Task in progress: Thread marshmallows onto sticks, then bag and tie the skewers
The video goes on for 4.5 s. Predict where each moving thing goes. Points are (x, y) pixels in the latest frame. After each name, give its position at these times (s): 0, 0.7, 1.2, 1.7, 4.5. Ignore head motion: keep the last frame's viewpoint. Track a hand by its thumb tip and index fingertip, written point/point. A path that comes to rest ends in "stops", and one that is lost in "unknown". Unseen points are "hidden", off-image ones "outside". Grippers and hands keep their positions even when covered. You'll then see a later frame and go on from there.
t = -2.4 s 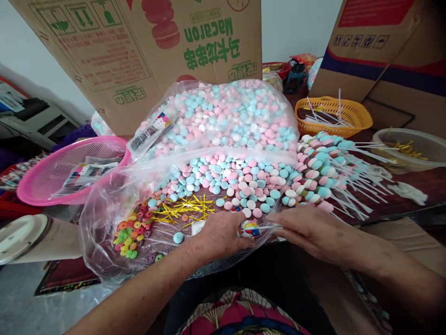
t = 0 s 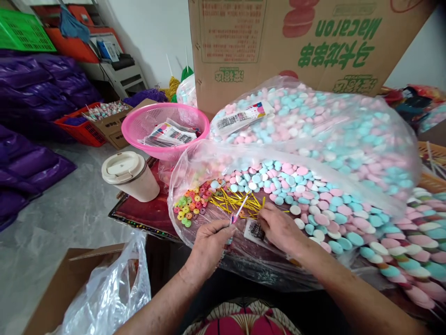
marshmallow skewer: (229, 236) (229, 239) (232, 239) (245, 229) hidden
clear printed candy wrapper: (229, 238) (229, 242) (231, 242) (244, 232) hidden
clear printed candy wrapper: (256, 233) (256, 233) (256, 233) (256, 233) (290, 239)
gold twist tie: hidden hidden (257, 198) (268, 190) hidden
left hand: (239, 226)/(239, 230) (241, 220)/(238, 225) (246, 216)/(240, 222) (258, 209)/(254, 213) (298, 244)/(291, 242)
right hand: (261, 217)/(259, 223) (262, 198)/(262, 204) (260, 199)/(261, 205) (275, 194)/(269, 197) unknown

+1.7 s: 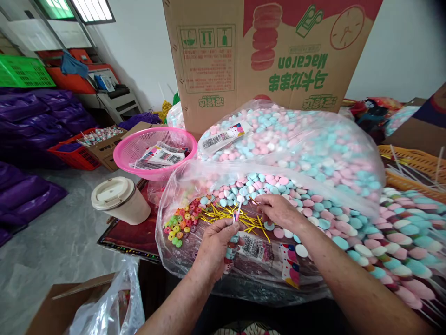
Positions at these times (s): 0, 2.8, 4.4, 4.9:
clear printed candy wrapper: (268, 255) (293, 254) (334, 260) (322, 229)
left hand: (241, 224)/(240, 228) (287, 255)/(281, 254) (339, 266)/(327, 260) (301, 235)/(311, 235)

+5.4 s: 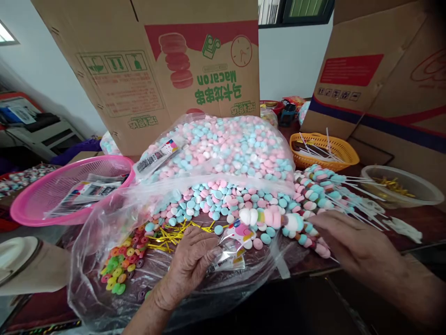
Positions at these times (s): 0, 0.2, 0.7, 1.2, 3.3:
marshmallow skewer: (272, 220) (275, 232) (270, 254) (259, 272) (187, 299)
clear printed candy wrapper: (233, 239) (227, 243) (240, 260) (256, 273) (188, 299)
left hand: (216, 250)/(223, 246) (211, 253)/(217, 253) (241, 277)/(242, 259) (268, 313)/(257, 249) (194, 326)/(202, 328)
right hand: (327, 229)/(309, 222) (325, 244)/(307, 237) (323, 256)/(301, 252) (290, 262)/(285, 272) (198, 286)/(192, 281)

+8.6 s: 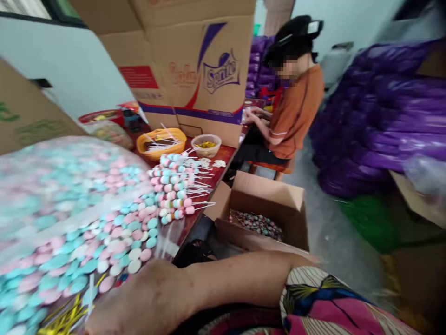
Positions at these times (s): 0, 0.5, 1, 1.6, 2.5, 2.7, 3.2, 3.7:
clear printed candy wrapper: hidden hidden outside outside (97, 322) (79, 316) (105, 308) (88, 306)

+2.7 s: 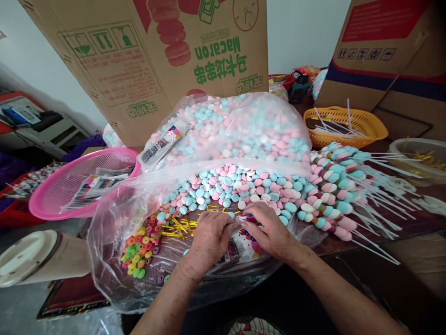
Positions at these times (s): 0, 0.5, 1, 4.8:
marshmallow skewer: (326, 224) (326, 224) (326, 224) (253, 255)
clear printed candy wrapper: (238, 221) (252, 234) (249, 224) (256, 257)
left hand: (237, 224)/(234, 232) (246, 232)/(242, 242) (242, 235)/(249, 234) (259, 267)/(253, 252)
right hand: (243, 221)/(243, 224) (265, 211)/(272, 231) (354, 229)/(347, 231) unknown

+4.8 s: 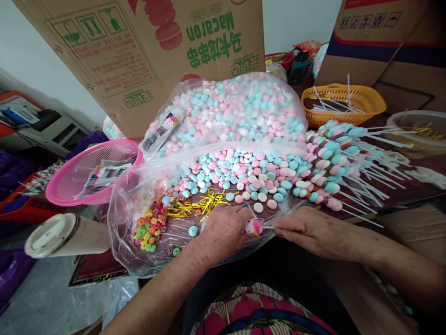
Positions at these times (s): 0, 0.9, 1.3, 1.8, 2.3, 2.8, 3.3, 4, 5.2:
marshmallow skewer: (249, 227) (220, 267) (213, 264) (206, 288) (178, 267) (179, 260) (188, 253) (193, 253) (211, 277)
clear printed candy wrapper: (252, 227) (224, 258) (214, 262) (206, 288) (178, 267) (179, 260) (188, 253) (193, 253) (211, 277)
gold twist tie: hidden hidden hidden hidden hidden hidden (220, 198) (206, 216) (218, 233)
left hand: (254, 235)/(249, 224) (236, 241)/(237, 252) (225, 241)/(226, 251) (230, 263)/(224, 274) (192, 258)/(201, 256) (186, 233)/(187, 240) (192, 226)/(193, 231) (196, 224)/(196, 231) (215, 233)/(213, 222)

